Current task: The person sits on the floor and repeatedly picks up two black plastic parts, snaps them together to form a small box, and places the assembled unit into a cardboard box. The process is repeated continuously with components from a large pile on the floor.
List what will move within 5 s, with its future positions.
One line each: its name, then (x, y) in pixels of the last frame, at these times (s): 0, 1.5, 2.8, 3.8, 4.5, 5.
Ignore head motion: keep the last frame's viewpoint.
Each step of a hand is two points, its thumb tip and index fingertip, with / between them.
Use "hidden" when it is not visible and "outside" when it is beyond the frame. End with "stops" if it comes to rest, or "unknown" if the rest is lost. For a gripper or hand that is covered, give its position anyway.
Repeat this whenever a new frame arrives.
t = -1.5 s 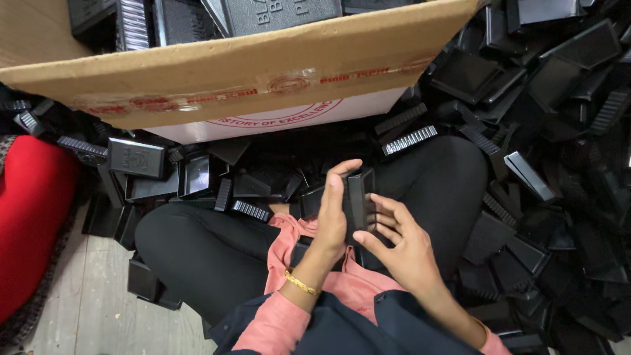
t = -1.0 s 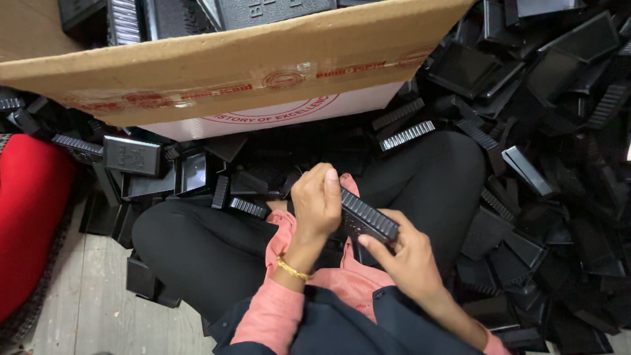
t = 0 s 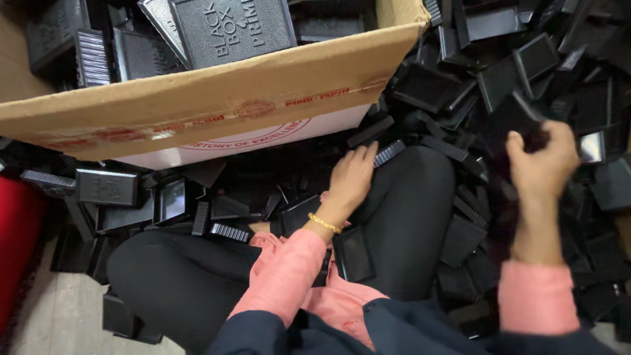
black ribbed plastic box half: (385, 155) (359, 237) hidden hidden hidden hidden
black ribbed plastic box half: (513, 123) (368, 226) hidden hidden hidden hidden
black plastic box lid: hidden (390, 210) (349, 214) (356, 235) hidden hidden
black ribbed plastic box half: hidden hidden (476, 167) (365, 226) hidden hidden
left hand: (369, 166)/(375, 138) (333, 185)/(344, 200) (330, 215)/(324, 180) (336, 191)/(329, 203) (230, 54)/(182, 29) (330, 205)/(329, 195)
right hand: (512, 136)/(538, 126) (374, 257)/(372, 227) (461, 188)/(463, 162) (374, 250)/(364, 228) (523, 170)/(511, 161) (457, 133)/(467, 123)

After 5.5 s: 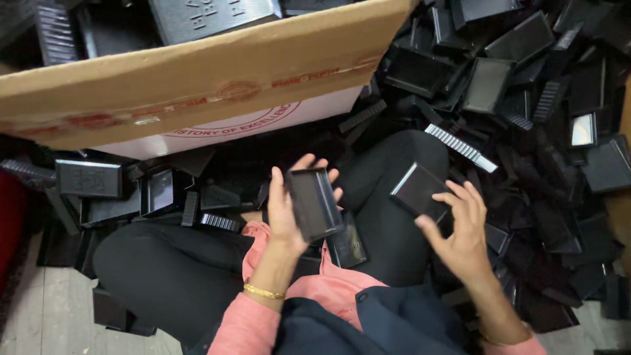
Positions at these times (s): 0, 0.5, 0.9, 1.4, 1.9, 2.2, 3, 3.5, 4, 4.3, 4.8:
black plastic box lid: (314, 203) (344, 207) (354, 230) hidden hidden hidden hidden hidden hidden hidden hidden
black ribbed plastic box half: (422, 193) (357, 205) (362, 219) hidden hidden hidden hidden hidden hidden hidden hidden
black plastic box lid: (347, 243) (347, 243) (347, 243) (347, 243) (356, 223) (359, 216) (340, 202) (347, 197) (346, 183) (348, 183) (351, 218)
black ribbed plastic box half: hidden hidden hidden hidden (492, 171) (497, 148) (385, 198) (359, 196) (353, 181) (357, 179) (359, 207)
left hand: (277, 169)/(311, 158) (326, 177)/(350, 167) (333, 180)/(321, 200) (260, 58)/(224, 51) (373, 232)/(367, 225) (344, 216)/(333, 179) (330, 179)/(338, 166) (341, 178)/(350, 161) (336, 164)/(354, 150) (335, 165)/(354, 149) (341, 183)/(322, 190)
right hand: (424, 217)/(438, 192) (360, 242)/(370, 205) (371, 241)/(369, 220) (500, 189)/(492, 164) (480, 170)/(489, 149) (485, 164)/(497, 151) (378, 222)/(400, 182) (350, 226)/(365, 181) (356, 211)/(361, 174) (361, 210)/(364, 175) (368, 231)/(364, 208)

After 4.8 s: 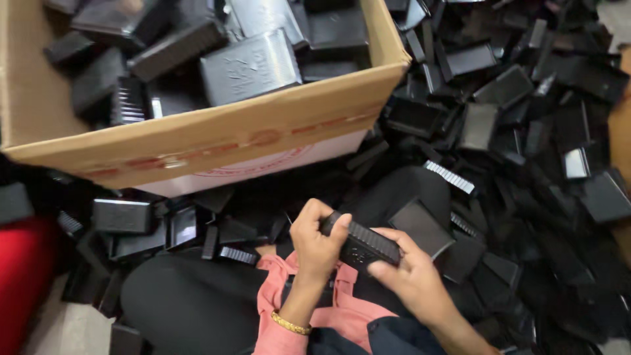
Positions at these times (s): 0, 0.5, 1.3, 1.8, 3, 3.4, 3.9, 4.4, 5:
black plastic box lid: (361, 250) (327, 34) hidden hidden hidden hidden hidden hidden hidden
black ribbed plastic box half: (369, 240) (311, 27) hidden hidden hidden hidden hidden hidden hidden
black ribbed plastic box half: hidden hidden (481, 163) (407, 261) (374, 252) hidden hidden hidden hidden
black plastic box lid: hidden hidden hidden (302, 214) (366, 264) hidden hidden hidden hidden
black ribbed plastic box half: hidden hidden hidden (433, 188) (433, 188) (433, 188) (439, 218) (414, 217) (350, 240)
black plastic box lid: hidden hidden hidden hidden hidden hidden hidden (302, 219) (341, 245)
left hand: (351, 216)/(332, 224) (297, 114)/(262, 71) (327, 199)/(322, 167) (300, 230)/(295, 187) (358, 221)/(339, 233) (272, 106)/(232, 92) (333, 199)/(322, 180) (285, 210)/(293, 183) (321, 203)/(343, 205)
right hand: (378, 264)/(373, 241) (468, 174)/(476, 148) (483, 181)/(490, 156) (410, 295)/(408, 243) (381, 280)/(382, 254) (448, 202)/(455, 174) (458, 222)/(469, 197) (408, 251)/(424, 208) (365, 266)/(355, 237)

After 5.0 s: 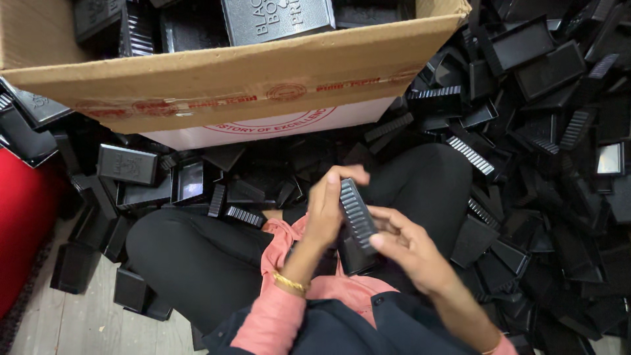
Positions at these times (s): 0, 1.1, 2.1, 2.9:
black ribbed plastic box half: (359, 214) (212, 70) hidden hidden
black plastic box lid: (349, 218) (211, 61) hidden hidden
black ribbed plastic box half: (355, 256) (376, 242) (364, 242) (364, 231)
black plastic box lid: hidden (332, 250) (337, 212) (356, 242)
left hand: (334, 173)/(355, 177) (327, 246)/(321, 242) (318, 196)/(334, 180) (357, 205)/(343, 199)
right hand: (371, 241)/(363, 211) (397, 231)/(395, 215) (357, 266)/(354, 227) (375, 252)/(362, 229)

